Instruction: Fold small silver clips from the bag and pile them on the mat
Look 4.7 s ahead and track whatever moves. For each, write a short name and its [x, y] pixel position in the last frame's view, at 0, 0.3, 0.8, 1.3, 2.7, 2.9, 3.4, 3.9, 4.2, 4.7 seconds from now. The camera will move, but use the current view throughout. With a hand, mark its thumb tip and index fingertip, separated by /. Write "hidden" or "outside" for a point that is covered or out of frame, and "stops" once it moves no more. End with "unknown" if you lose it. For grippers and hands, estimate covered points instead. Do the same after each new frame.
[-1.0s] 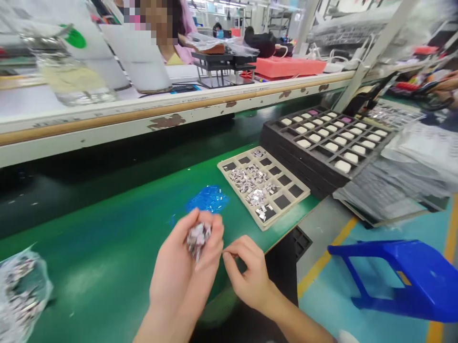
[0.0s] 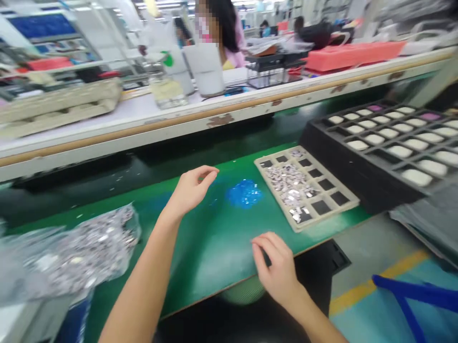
small silver clip: hidden hidden hidden hidden [187, 189] [188, 189] [191, 191] [189, 195] [186, 208] [189, 207]
left hand: [214, 174]/[217, 176] [128, 230]/[138, 221] [126, 235]/[130, 230] [120, 228]/[125, 228] [186, 190]/[186, 190] [186, 190]/[186, 190] [188, 192]/[188, 191] [174, 191]/[174, 187] [120, 214]/[131, 208] [117, 217]/[122, 207]
right hand: [259, 247]/[250, 247] [229, 240]/[222, 239] [185, 226]/[182, 219] [193, 218]/[190, 220] [190, 186]/[188, 189] [189, 186]/[187, 190] [192, 188]/[188, 189] [190, 192]/[187, 193] [188, 205]/[184, 208] [203, 179]/[201, 176]

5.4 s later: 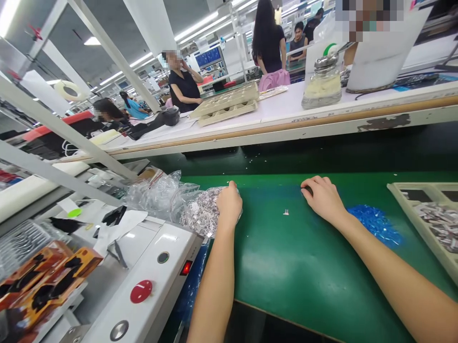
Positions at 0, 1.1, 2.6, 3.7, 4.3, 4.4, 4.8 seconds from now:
small silver clip: hidden [285, 197] [288, 199] [284, 211] stops
left hand: [232, 195]/[234, 188] [284, 194]/[280, 193] [287, 198]/[286, 195] [230, 197]/[235, 198] [234, 193]/[238, 196] [238, 192]/[243, 195] [267, 194]/[268, 194]
right hand: [304, 188]/[303, 189] [297, 191]/[295, 193] [293, 199]/[289, 194] [304, 190]/[299, 183] [303, 190]/[298, 185] stops

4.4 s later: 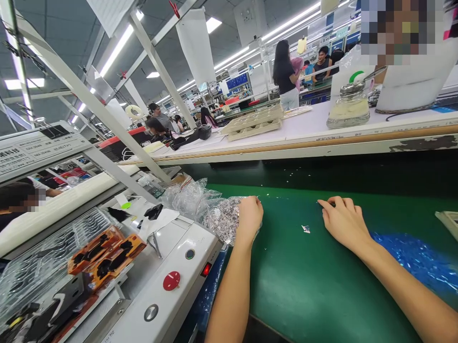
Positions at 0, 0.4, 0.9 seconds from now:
small silver clip: hidden [289, 206] [303, 214]
left hand: [258, 203]/[262, 207] [286, 208]/[287, 208] [303, 217]/[303, 215]
right hand: [325, 208]/[320, 203] [324, 208]/[320, 204] [320, 210]/[315, 211]

